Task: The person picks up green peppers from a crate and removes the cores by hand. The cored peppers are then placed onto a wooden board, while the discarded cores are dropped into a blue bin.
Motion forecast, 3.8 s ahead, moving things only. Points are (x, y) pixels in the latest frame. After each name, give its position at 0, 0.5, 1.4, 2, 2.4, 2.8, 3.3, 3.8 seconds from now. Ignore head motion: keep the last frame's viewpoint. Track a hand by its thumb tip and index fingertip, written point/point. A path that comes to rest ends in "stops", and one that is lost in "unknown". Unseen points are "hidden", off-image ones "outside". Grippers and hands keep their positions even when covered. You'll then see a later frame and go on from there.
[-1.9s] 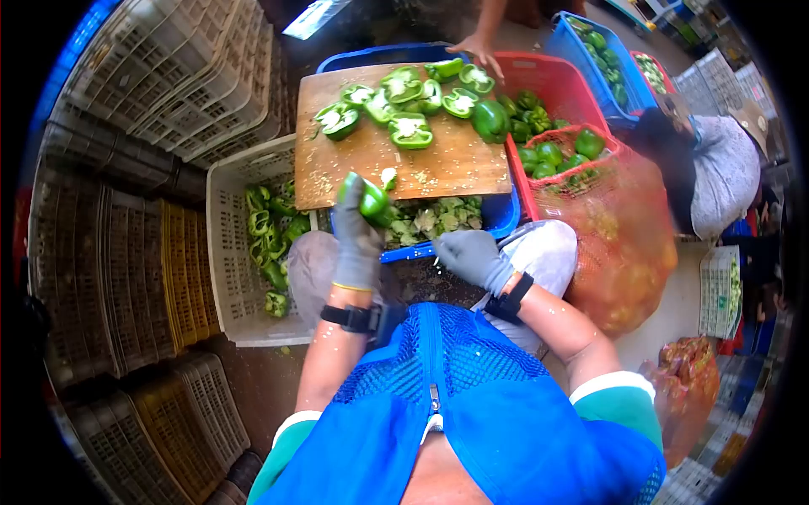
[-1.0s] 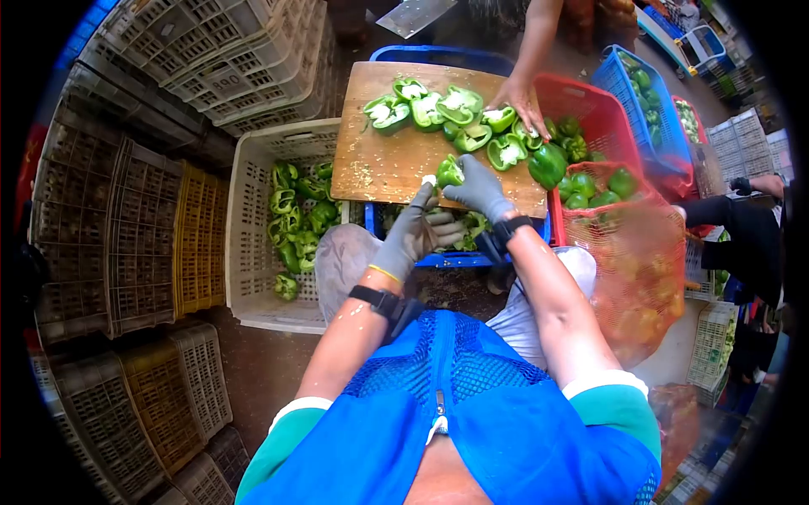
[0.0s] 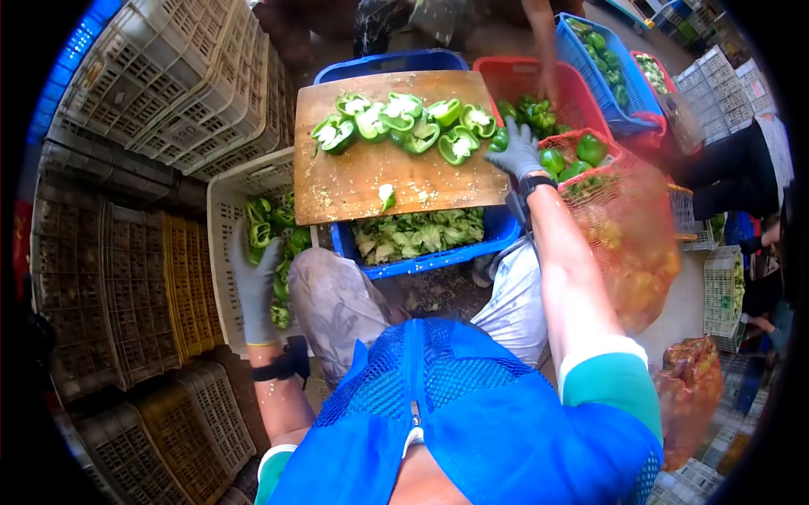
large green pepper half: (501, 139) (470, 206) (465, 244) (253, 275) stops
green pepper half: (458, 145) (458, 145) (458, 145) (450, 146) (446, 158) (411, 250) (255, 245) (270, 253)
green pepper half: (421, 136) (421, 136) (421, 136) (421, 136) (421, 136) (421, 136) (380, 156) (342, 224)
left hand: (278, 238)/(251, 221) (449, 217)/(444, 178) (408, 250)/(412, 226) (404, 233)/(398, 225) (405, 226)/(406, 218) (413, 238)/(413, 228) (278, 243)/(244, 222) (381, 222)/(364, 189)
right hand: (488, 156)/(509, 120) (493, 187)/(475, 165) (453, 264)/(428, 226) (445, 140)/(459, 116) (442, 164)/(458, 142) (418, 240)/(414, 217) (398, 138)/(410, 113) (384, 222)/(382, 186)

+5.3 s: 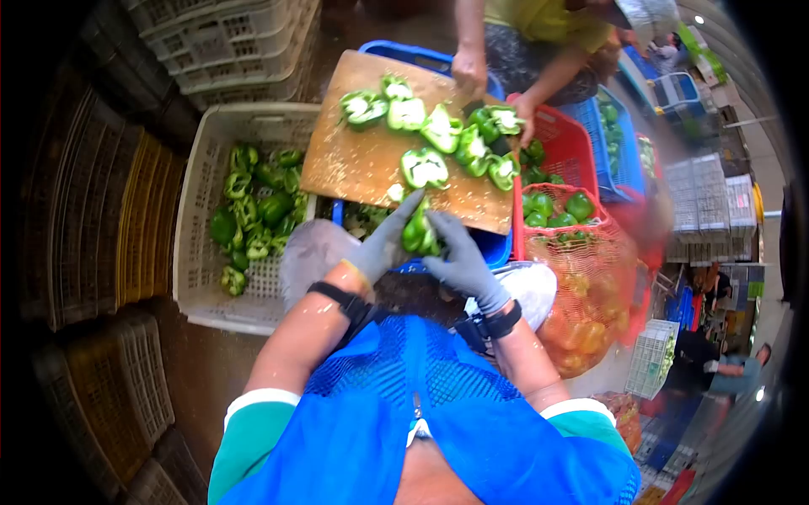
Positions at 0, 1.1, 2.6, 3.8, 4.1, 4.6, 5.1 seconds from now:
green pepper half: (503, 170) (503, 170) (491, 201) (431, 255) (289, 198) hidden hidden
green pepper half: (473, 149) (473, 149) (473, 149) (473, 149) (473, 149) (432, 217) (425, 235)
left hand: (418, 192)/(439, 206) (292, 199)/(269, 173) (454, 222)/(451, 222) (430, 254)/(435, 233) (289, 202)/(283, 175) (435, 200)/(422, 190) (416, 207)/(424, 197)
right hand: (430, 253)/(432, 214) (425, 186)/(417, 166) (481, 199)/(491, 185) (436, 266)/(433, 208) (468, 225)/(462, 202) (438, 221)/(439, 193) (461, 203)/(447, 206)

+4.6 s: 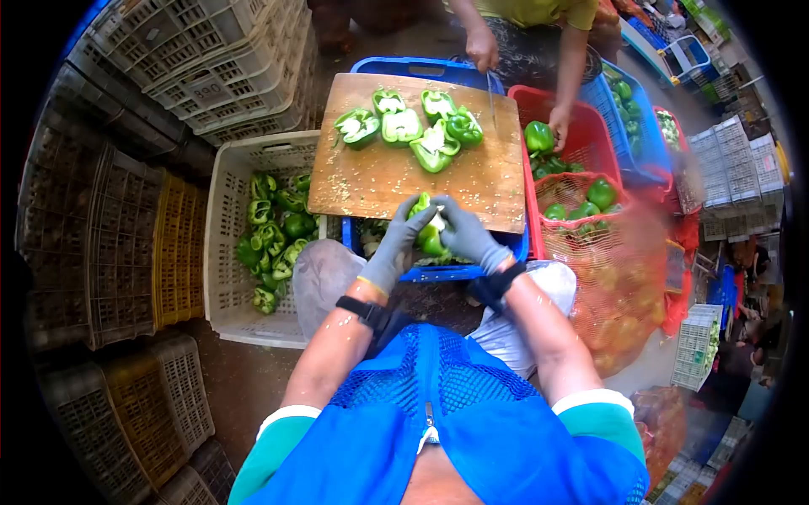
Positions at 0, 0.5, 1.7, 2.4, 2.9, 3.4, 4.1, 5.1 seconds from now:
green pepper half: (427, 225) (417, 244) hidden hidden hidden hidden hidden hidden
green pepper half: (538, 138) (538, 138) (440, 245) (263, 223) hidden hidden hidden hidden
green pepper half: (434, 148) (434, 148) (434, 148) (424, 153) (410, 218) (420, 231) hidden hidden
green pepper half: hidden hidden hidden (465, 182) (465, 182) (465, 182) (441, 233) hidden
green pepper half: hidden hidden hidden hidden (429, 168) (429, 168) (429, 168) (419, 192)
left hand: (428, 208)/(421, 199) (404, 218)/(416, 207) (435, 251)/(419, 230) (425, 230)/(416, 218) (408, 212)/(405, 209) (408, 223)/(414, 210) (427, 225)/(432, 225) (392, 205)/(367, 183)
right hand: (441, 228)/(438, 200) (457, 207)/(445, 212) (436, 260)/(440, 224) (435, 147)/(427, 128) (421, 231)/(417, 201) (485, 203)/(471, 213) (439, 232)/(439, 215) (436, 192)/(445, 180)

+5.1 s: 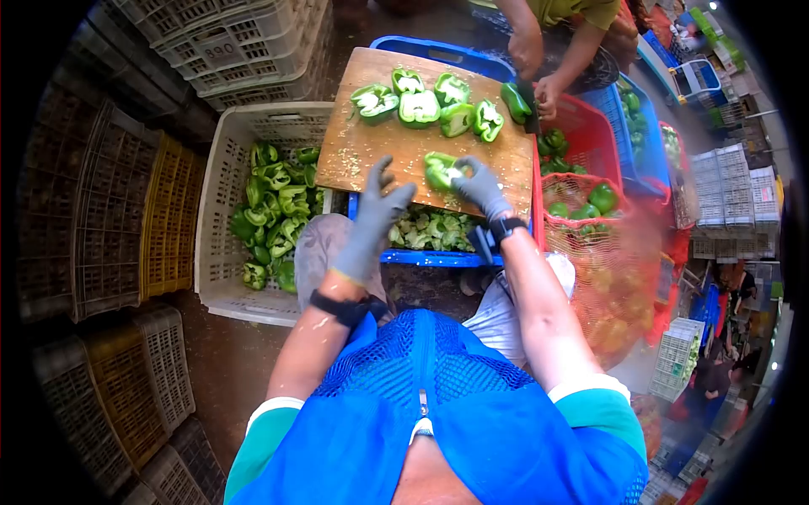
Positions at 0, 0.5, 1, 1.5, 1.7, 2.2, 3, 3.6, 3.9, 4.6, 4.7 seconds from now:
green pepper half: (442, 173) (428, 216) (276, 207) hidden hidden hidden hidden hidden hidden hidden hidden
green pepper half: (488, 121) (488, 121) (473, 132) (413, 207) (426, 230) (282, 168) hidden hidden hidden hidden hidden
green pepper half: (514, 102) (514, 102) (514, 102) (514, 102) (514, 102) (514, 102) (355, 140) hidden hidden hidden hidden
green pepper half: hidden (521, 125) (521, 125) (521, 125) (521, 125) (521, 125) (378, 172) hidden hidden hidden hidden
green pepper half: (456, 119) (456, 119) (456, 119) (456, 119) (456, 119) (456, 119) (456, 119) (458, 119) (430, 174) (263, 183) hidden
left hand: (411, 184)/(384, 160) (427, 216)/(422, 201) (350, 173)/(329, 147) (419, 195)/(423, 185) (434, 222)/(421, 201) (295, 178)/(269, 148) (351, 157)/(309, 136) (411, 179)/(400, 163) (423, 181)/(423, 173) (286, 178)/(256, 162) (314, 173)/(294, 155)
right hand: (449, 177)/(458, 166) (432, 221)/(446, 208) (465, 152)/(479, 133) (444, 217)/(447, 187) (438, 220)/(441, 197) (469, 166)/(476, 152) (460, 236)/(462, 225) (437, 139)/(459, 124) (420, 225)/(423, 192) (414, 166)/(417, 143) (413, 120)/(419, 104)

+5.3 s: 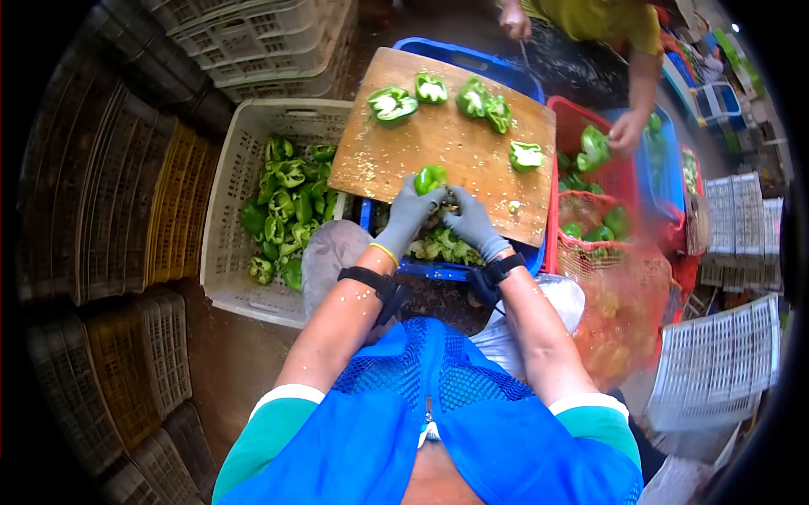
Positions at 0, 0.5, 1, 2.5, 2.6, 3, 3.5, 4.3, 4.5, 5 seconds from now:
green pepper half: (526, 155) (456, 201) (291, 186) hidden hidden hidden hidden hidden hidden hidden
green pepper half: hidden (510, 164) (486, 151) (462, 238) hidden hidden hidden hidden hidden hidden
green pepper half: hidden (535, 164) (535, 164) (535, 164) (535, 164) (526, 161) (451, 238) hidden hidden hidden
green pepper half: (392, 105) (392, 105) (392, 105) (392, 105) (392, 105) (392, 105) (392, 105) (392, 105) (391, 100) (404, 207)
left hand: (440, 187)/(428, 174) (435, 194)/(437, 191) (341, 169)/(347, 163) (449, 248)/(450, 204) (395, 231)/(418, 202) (337, 208)/(331, 169) (455, 200)/(464, 203) (342, 157)/(327, 140) (378, 179)/(367, 162) (399, 168)/(413, 168)
right hand: (441, 213)/(446, 187) (467, 208)/(456, 200) (474, 162)/(492, 139) (456, 226)/(463, 208) (465, 242)/(471, 221) (511, 174)/(518, 159) (453, 246)/(451, 224) (394, 157)/(409, 135) (372, 113)/(384, 100) (406, 217)/(404, 192)

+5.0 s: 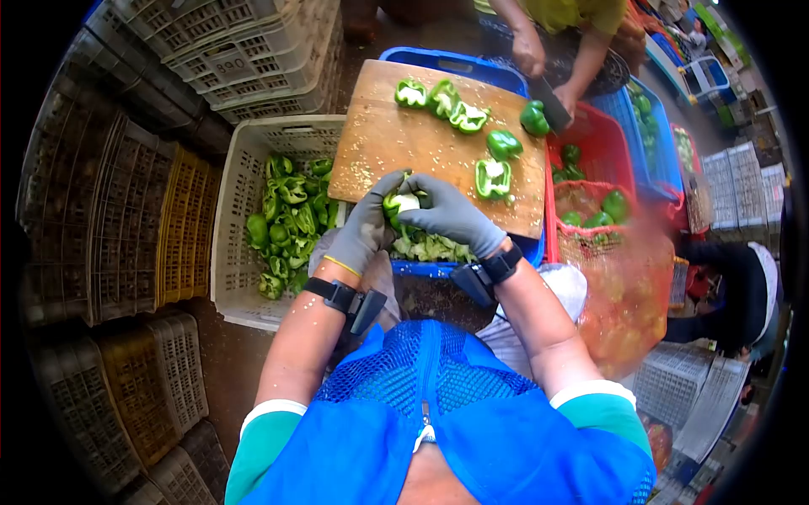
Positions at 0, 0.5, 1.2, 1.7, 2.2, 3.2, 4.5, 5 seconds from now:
green pepper half: (401, 208) (280, 182) hidden hidden hidden hidden hidden hidden
green pepper half: (493, 178) (500, 176) (450, 229) (301, 194) hidden hidden hidden hidden
green pepper half: (503, 144) (503, 144) (503, 144) (503, 144) (522, 196) (435, 213) hidden hidden
green pepper half: hidden (551, 131) (551, 131) (551, 131) (551, 131) (551, 131) (491, 246) (300, 175)
green pepper half: hidden (593, 149) (593, 149) (593, 149) (593, 149) (593, 149) (593, 149) (515, 156)
left hand: (392, 172)/(406, 171) (294, 171)/(270, 155) (447, 231)/(445, 214) (302, 202)/(285, 177) (478, 139)/(471, 117) (395, 178)/(405, 183) (452, 205)/(454, 199) (295, 174)/(278, 163)
right hand: (402, 217)/(399, 194) (475, 203)/(480, 186) (457, 235)/(464, 207) (482, 184)/(491, 175) (503, 182)/(495, 175) (465, 265)/(477, 250) (444, 257)/(454, 246) (487, 173)/(502, 159)

